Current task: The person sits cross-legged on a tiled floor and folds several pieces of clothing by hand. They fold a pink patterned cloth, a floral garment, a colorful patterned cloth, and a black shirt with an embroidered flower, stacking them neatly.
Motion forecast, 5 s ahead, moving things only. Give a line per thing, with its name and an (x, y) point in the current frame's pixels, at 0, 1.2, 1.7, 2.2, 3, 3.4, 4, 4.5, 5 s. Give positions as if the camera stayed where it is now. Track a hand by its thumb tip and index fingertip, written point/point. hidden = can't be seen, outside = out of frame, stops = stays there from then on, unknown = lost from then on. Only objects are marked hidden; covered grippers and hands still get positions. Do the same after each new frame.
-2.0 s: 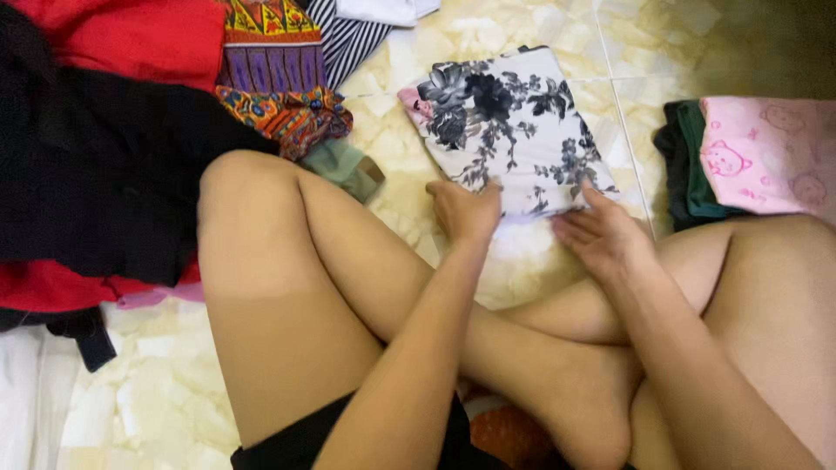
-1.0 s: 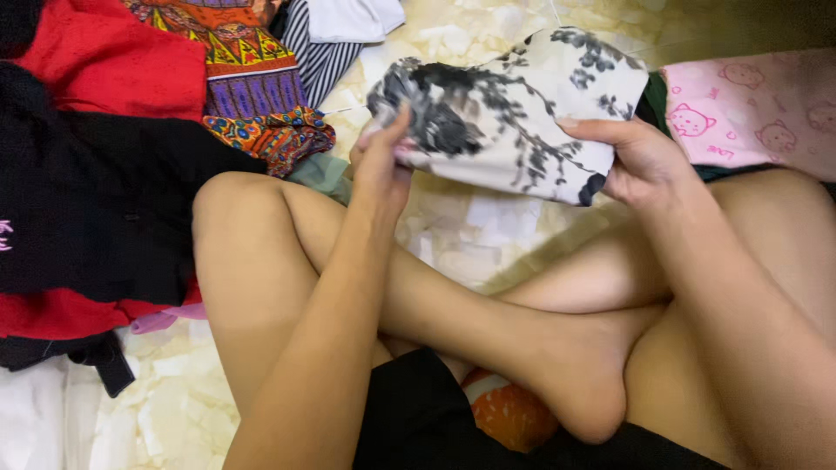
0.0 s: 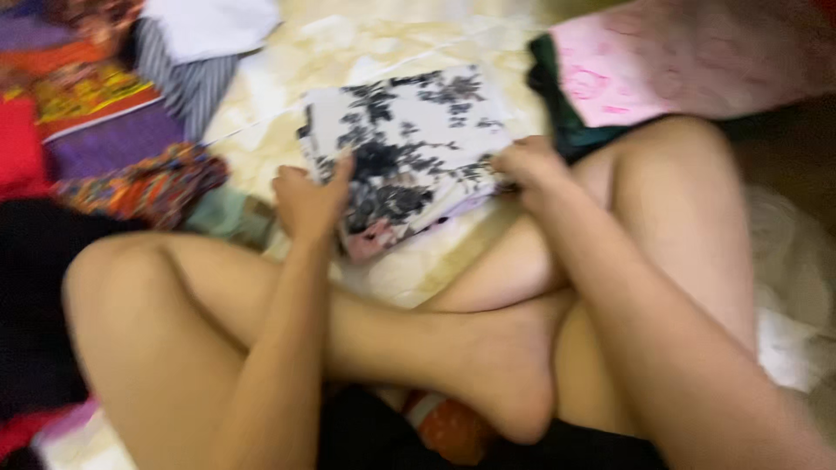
white and black floral garment: (405, 157) (427, 141) (425, 139) (427, 141) (411, 144) (410, 145) (412, 142) (403, 157) (400, 172)
left hand: (348, 167)/(308, 183) (453, 160)/(442, 125) (451, 157)/(441, 121) (449, 156)/(441, 119) (427, 153)/(417, 117) (424, 152)/(408, 115) (422, 153)/(409, 118) (424, 186)/(405, 149) (426, 209)/(410, 172)
right hand: (491, 162)/(504, 151) (455, 159)/(471, 130) (451, 157)/(463, 127) (451, 157)/(463, 125) (434, 152)/(440, 113) (429, 150)/(431, 109) (429, 150)/(430, 111) (428, 179)/(426, 130) (433, 195)/(437, 152)

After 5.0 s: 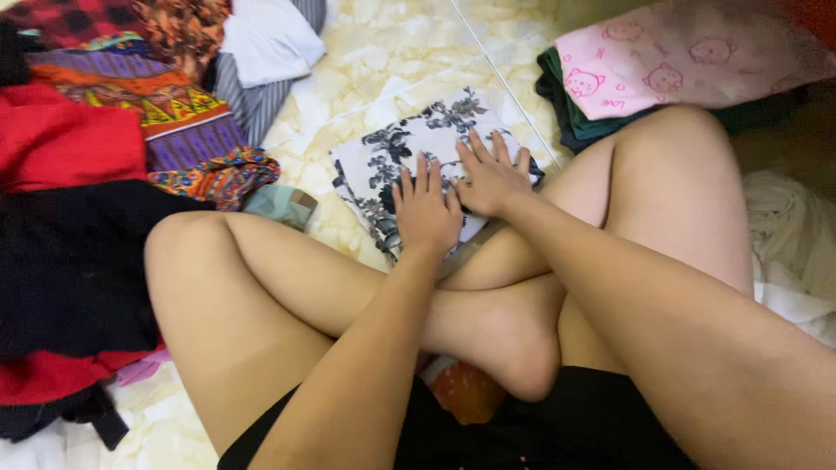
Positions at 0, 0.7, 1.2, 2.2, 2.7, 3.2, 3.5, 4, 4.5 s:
white and black floral garment: (428, 167) (425, 164) (428, 170) (430, 165) (427, 164) (429, 163) (428, 156) (432, 160) (663, 24)
left hand: (451, 199)/(438, 168) (474, 242)/(434, 202) (439, 201)/(424, 193) (429, 152)/(397, 126) (427, 148)/(396, 125) (409, 201)/(359, 222) (422, 191)/(412, 213) (421, 173)/(437, 196) (378, 172)/(431, 186)
right hand: (457, 186)/(462, 151) (475, 202)/(473, 168) (462, 185)/(449, 148) (434, 142)/(425, 116) (430, 138)/(425, 112) (475, 197)/(503, 192) (436, 179)/(470, 226) (447, 155)/(448, 159) (694, 14)/outside

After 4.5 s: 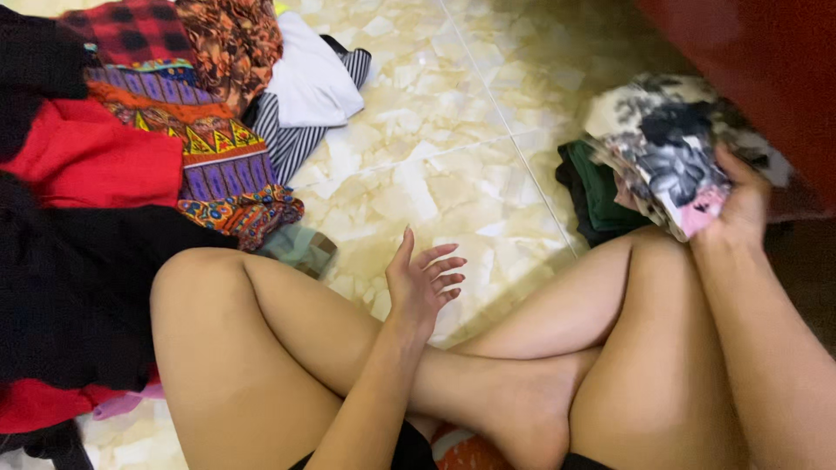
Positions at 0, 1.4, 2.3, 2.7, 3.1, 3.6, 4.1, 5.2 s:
white and black floral garment: (682, 146) (698, 168) (676, 175) (667, 174) (671, 175) (666, 173) (688, 178) (688, 178)
left hand: (409, 234)/(456, 253) (442, 242)/(462, 261) (470, 259)/(475, 279) (475, 260)/(480, 280) (483, 263)/(484, 286) (485, 267)/(485, 288) (488, 276)/(481, 292) (262, 212)/(269, 223)
right hand: (711, 145)/(693, 124) (695, 215)/(717, 185) (631, 154)/(666, 139) (643, 154)/(687, 146) (650, 166)/(694, 160) (597, 171)/(650, 151) (573, 212)/(604, 174) (501, 255)/(500, 254)

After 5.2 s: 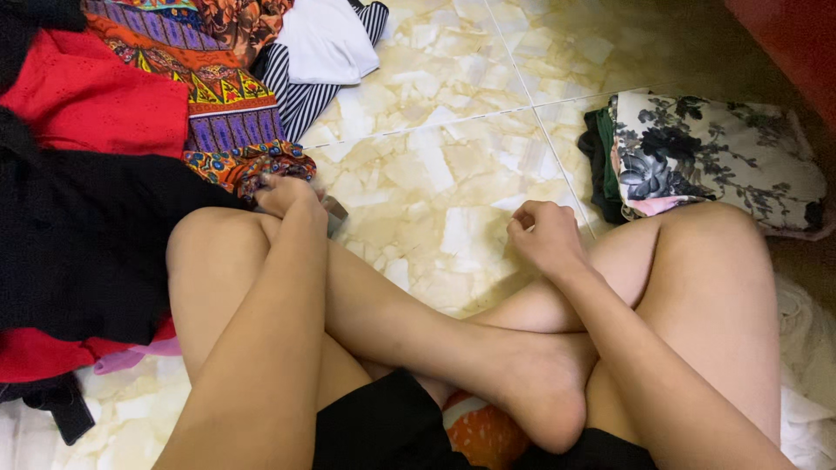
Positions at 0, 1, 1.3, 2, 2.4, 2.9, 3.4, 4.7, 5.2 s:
orange and purple patterned shorts: (229, 104) (563, 172) (465, 190) (489, 205) (495, 203) (490, 203) (494, 202) (455, 193) (488, 196)
left hand: (271, 171)/(277, 183) (526, 221)/(514, 217) (375, 184)/(376, 176) (533, 273)/(511, 223) (440, 192)/(433, 183) (450, 214)/(454, 212) (461, 209)/(465, 212) (384, 188)/(398, 179) (511, 250)/(511, 246)
right hand: (517, 230)/(516, 230) (517, 206)/(527, 218) (621, 175)/(598, 176) (523, 213)/(509, 207) (587, 190)/(562, 170) (694, 167)/(592, 165) (648, 167)/(570, 162) (728, 164)/(599, 135) (506, 216)/(502, 216)

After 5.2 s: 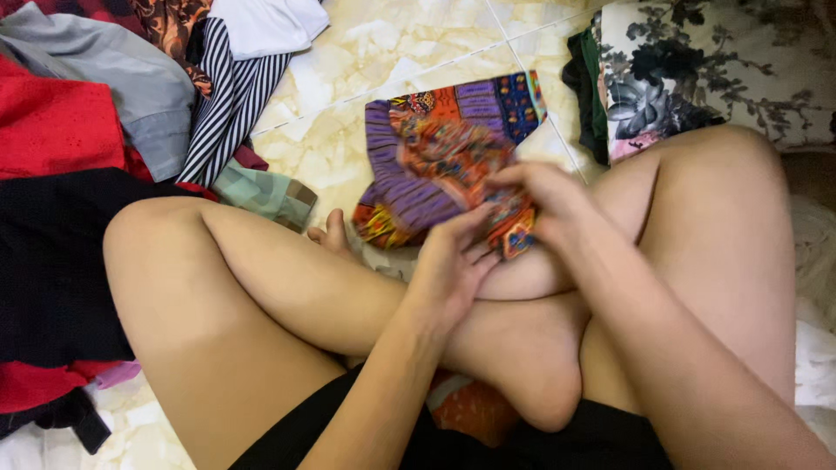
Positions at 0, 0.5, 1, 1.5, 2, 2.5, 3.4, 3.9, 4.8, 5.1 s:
orange and purple patterned shorts: (447, 163) (495, 193) (478, 212) (405, 208) outside (429, 85) (418, 100) (423, 96) (447, 95) (443, 108)
left hand: (485, 216)/(490, 209) (447, 193)/(439, 134) (398, 201)/(391, 218) (300, 228)/(292, 273) outside/(254, 11) (391, 176)/(396, 164) (454, 183)/(458, 163) (502, 156)/(499, 137) (463, 172)/(489, 197) (450, 168)/(470, 177)
right hand: (483, 177)/(482, 177) (479, 165)/(472, 168) (493, 213)/(487, 196) (498, 230)/(486, 242) outside (505, 180)/(502, 142) (493, 209)/(492, 187) (517, 132)/(497, 138) (547, 86)/(470, 112) (446, 128)/(429, 159)

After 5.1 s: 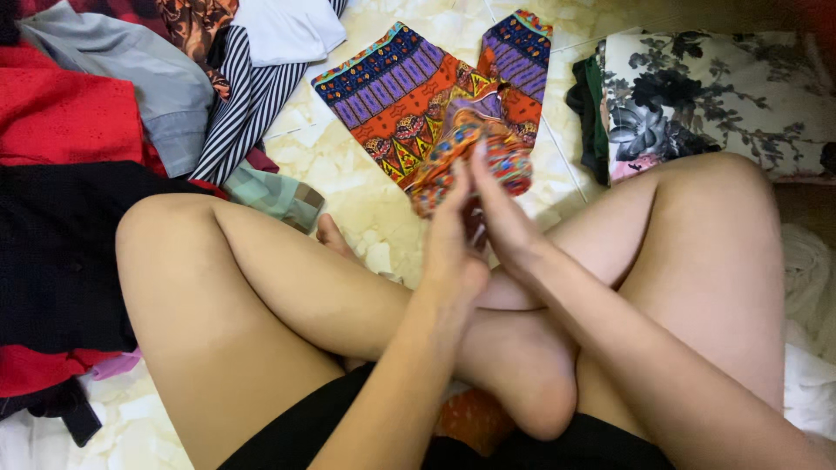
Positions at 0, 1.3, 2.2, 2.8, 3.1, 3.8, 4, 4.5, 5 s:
orange and purple patterned shorts: (451, 120) (392, 54) (386, 145) (392, 147) (395, 147) (393, 96) (400, 116) (450, 186) (484, 182)
left hand: (455, 178)/(473, 188) (271, 49)/(273, 26) (286, 176)/(273, 177) (283, 176)/(273, 177) (302, 182)/(284, 188) (189, 120)/(167, 124) (234, 156)/(215, 152) (358, 131)/(343, 98) (447, 184)/(419, 175)
right hand: (454, 138)/(434, 168) outside (507, 101)/(523, 108) (509, 121)/(533, 126) (503, 104)/(535, 112) (567, 39)/outside (570, 90)/(594, 66) (572, 146)/(581, 131) (530, 160)/(558, 150)

